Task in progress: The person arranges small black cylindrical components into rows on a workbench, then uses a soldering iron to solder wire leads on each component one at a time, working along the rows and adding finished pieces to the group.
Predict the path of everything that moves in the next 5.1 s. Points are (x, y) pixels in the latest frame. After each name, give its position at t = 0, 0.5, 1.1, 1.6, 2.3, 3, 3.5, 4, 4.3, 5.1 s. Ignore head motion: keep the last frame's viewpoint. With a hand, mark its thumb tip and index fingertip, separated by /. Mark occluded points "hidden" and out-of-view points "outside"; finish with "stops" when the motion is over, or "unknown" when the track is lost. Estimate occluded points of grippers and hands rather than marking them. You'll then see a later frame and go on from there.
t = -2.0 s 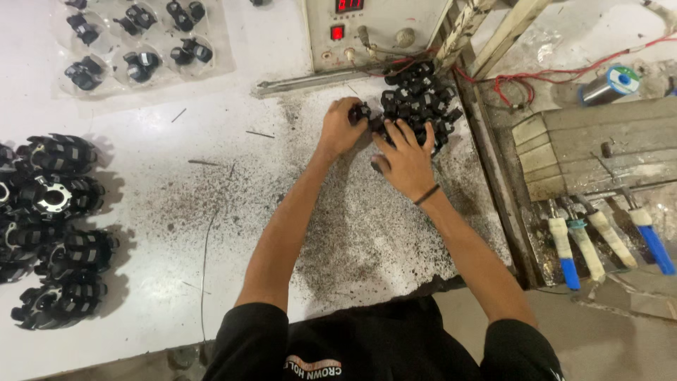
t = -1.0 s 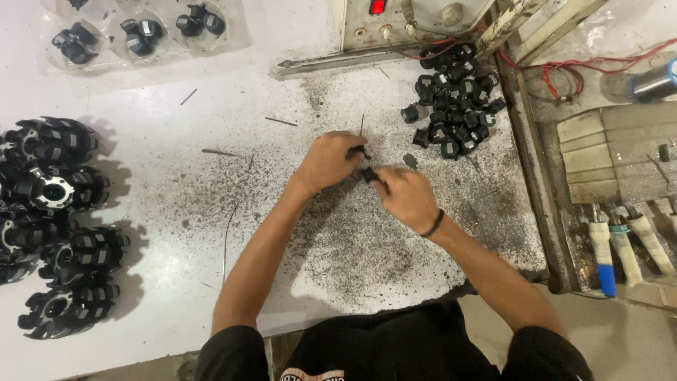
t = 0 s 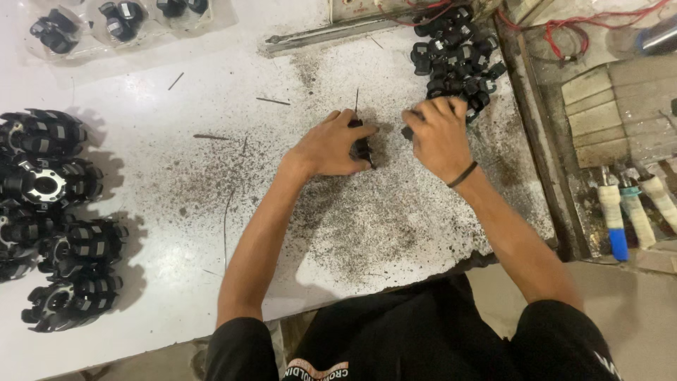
black cylindrical coil: hidden (366, 174) (365, 168) (366, 165) (367, 160) stops
black cylindrical coil: hidden hidden hidden (411, 122) (376, 207) stops
black cylindrical coil: hidden hidden hidden hidden (446, 120) (381, 222) stops
black cylindrical coil: hidden hidden hidden hidden hidden hidden (428, 184) (384, 237) stops
black cylindrical coil: hidden hidden hidden hidden hidden hidden hidden hidden (443, 123) (409, 131)
left hand: (363, 166)/(373, 132) (361, 170)/(370, 133) (361, 184)/(370, 133) (366, 187)/(365, 165) (364, 201)/(366, 193) (367, 218)/(371, 209) (373, 232)/(376, 223) (372, 234)/(376, 226) (381, 251)/(383, 240) (371, 125)/(376, 120)
right hand: (417, 126)/(408, 114) (397, 142)/(399, 134) (390, 148)/(395, 149) (412, 132)/(404, 116) (434, 130)/(447, 114) (434, 142)/(448, 127) (435, 190)/(425, 175) (441, 138)/(432, 126) (449, 132)/(452, 126) (405, 133)/(425, 121)

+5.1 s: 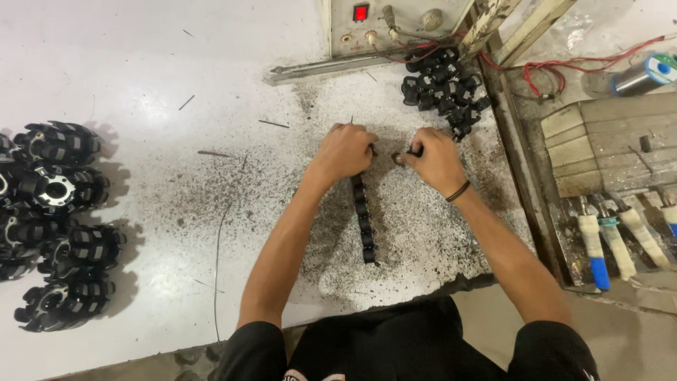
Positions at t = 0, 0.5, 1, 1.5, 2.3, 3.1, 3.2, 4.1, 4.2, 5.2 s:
black cylindrical coil: (402, 158) (373, 153) (374, 157) (370, 144) (372, 147) hidden hidden (372, 148) stops
black cylindrical coil: hidden hidden (385, 182) (374, 165) hidden hidden hidden (375, 162) stops
black cylindrical coil: hidden hidden hidden (408, 174) (377, 179) hidden hidden (378, 176) stops
black cylindrical coil: hidden hidden hidden hidden (402, 205) (380, 193) stops
black cylindrical coil: hidden hidden hidden hidden hidden (416, 201) (393, 223) (382, 203) stops
left hand: (366, 151)/(371, 146) (373, 153)/(382, 144) (374, 167)/(386, 152) (375, 185)/(385, 154) (377, 203)/(384, 151) (380, 223)/(395, 149) (379, 220)/(394, 148) (382, 231)/(382, 222) (376, 228)/(382, 218) (380, 243)/(381, 238)
right hand: (398, 159)/(417, 149) (383, 165)/(389, 164) (392, 192)/(393, 182) (418, 173)/(411, 172) (407, 207)/(408, 206) (416, 205)/(414, 201) (394, 236)/(397, 227) (438, 175)/(432, 164) (419, 218)/(421, 220) (393, 270)/(399, 262)

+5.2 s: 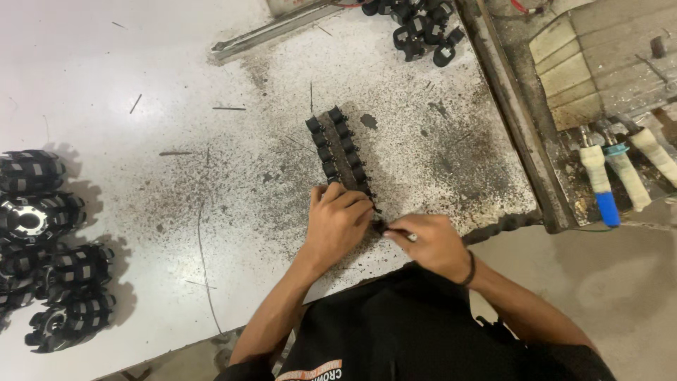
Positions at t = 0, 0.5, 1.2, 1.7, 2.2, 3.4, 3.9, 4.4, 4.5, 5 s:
black cylindrical coil: hidden (439, 56) (319, 98) (325, 105) hidden hidden hidden hidden hidden hidden
black cylindrical coil: hidden hidden hidden (410, 71) (341, 96) hidden hidden hidden hidden hidden
black cylindrical coil: hidden hidden hidden hidden hidden (384, 117) (365, 102) stops
left hand: (368, 212)/(369, 207) (374, 227)/(374, 219) (307, 101)/(312, 89) (324, 111)/(323, 94) (331, 96)/(333, 79) (355, 89)/(364, 76) (366, 111)/(371, 88) (366, 109)/(373, 78) (357, 98)/(360, 63) (362, 113)/(370, 89)
right hand: (386, 238)/(391, 228) (445, 68)/(446, 48) (327, 107)/(338, 106) (420, 66)/(413, 53) (346, 98)/(352, 97) (383, 124)/(391, 112) (356, 21)/outside (394, 12)/outside (398, 32)/(400, 3) (398, 137)/(390, 119)

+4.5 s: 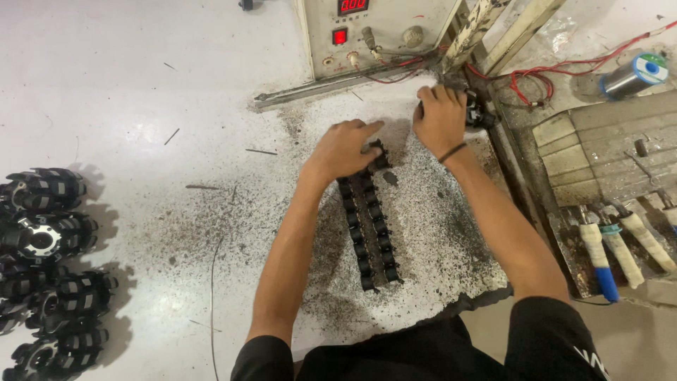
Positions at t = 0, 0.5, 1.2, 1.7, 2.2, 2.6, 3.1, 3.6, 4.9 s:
black cylindrical coil: hidden (392, 181) (385, 168) (382, 169) hidden hidden hidden hidden (387, 175)
black cylindrical coil: hidden hidden (436, 161) (401, 202) (384, 176) (385, 177) hidden hidden (391, 189)
left hand: (376, 155)/(381, 126) (378, 169)/(387, 148) (384, 184)/(391, 155) (382, 185)/(391, 155) (387, 195)/(394, 144) (385, 198)/(390, 150) (390, 217)/(398, 146) (389, 211)/(392, 142) (393, 236)/(394, 232)
right hand: (416, 104)/(420, 82) (409, 194)/(403, 177) (435, 182)/(426, 164) (406, 205)/(408, 203) (431, 170)/(441, 157) (396, 213)/(402, 212) (416, 220)/(423, 211) (457, 147)/(467, 132) (403, 256)/(409, 251)

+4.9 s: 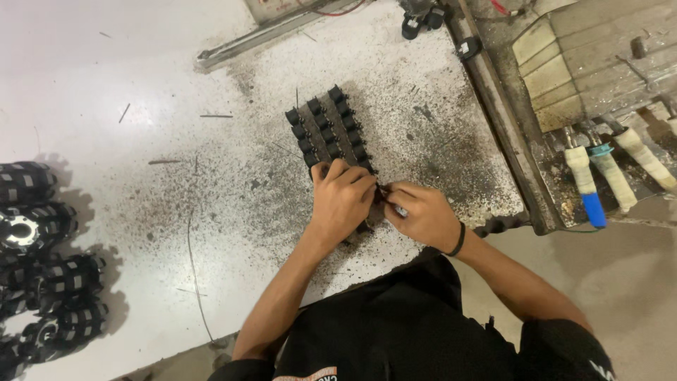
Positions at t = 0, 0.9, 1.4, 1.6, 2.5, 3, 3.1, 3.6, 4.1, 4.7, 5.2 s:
soldering iron with blue handle: (583, 176) (583, 176) (583, 176) (583, 176) (583, 176) (583, 176) (583, 176) (573, 163) (592, 230) (575, 257) (474, 202)
thin solder wire: (193, 273) (193, 273) (193, 273) (193, 273) (193, 273) (193, 273) (193, 273) hidden hidden (454, 266) hidden
black cylindrical coil: hidden hidden (412, 55) (419, 111) (399, 135) (386, 151) stops
black cylindrical coil: hidden hidden hidden (424, 54) (418, 161) (393, 170) stops
left hand: (371, 187)/(371, 183) (377, 204)/(380, 198) (380, 201)/(384, 194) (377, 195)/(379, 189) (382, 156)/(387, 146) (387, 160)/(396, 142) (372, 155)/(378, 135) (156, 246)/(158, 232) (153, 231)/(157, 223) (436, 266)/(445, 262) (478, 228)/(486, 225)
right hand: (384, 206)/(389, 200) (391, 194)/(399, 194) (400, 50)/(406, 39) (412, 108)/(412, 102) (419, 172)/(420, 151) (401, 182)/(406, 172) (422, 186)/(429, 175) (554, 177)/(578, 170) (570, 237)/(600, 239) (552, 261)/(589, 263) (448, 267)/(480, 224)

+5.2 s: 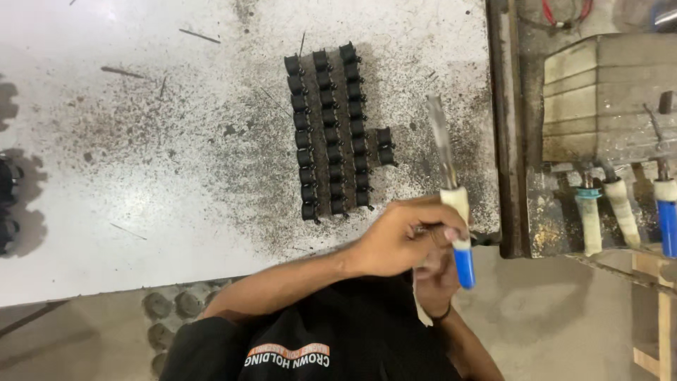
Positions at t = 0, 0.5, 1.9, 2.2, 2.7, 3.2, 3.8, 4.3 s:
soldering iron with blue handle: (456, 212) (505, 227) (532, 214) (514, 215) (499, 204) (521, 207) (500, 237) (518, 238)
left hand: (452, 239)/(461, 238) (373, 165)/(384, 148) (370, 144)/(383, 127) (375, 154)/(390, 141) (379, 169)/(387, 157) (368, 157)/(378, 139) (388, 190)/(391, 180) (337, 179)/(349, 163)
right hand: (410, 266)/(451, 232) (511, 234)/(503, 212) (543, 218)/(534, 197) (521, 223)/(515, 203) (500, 204)/(498, 187) (520, 210)/(516, 191) (501, 240)/(501, 220) (523, 245)/(517, 221)

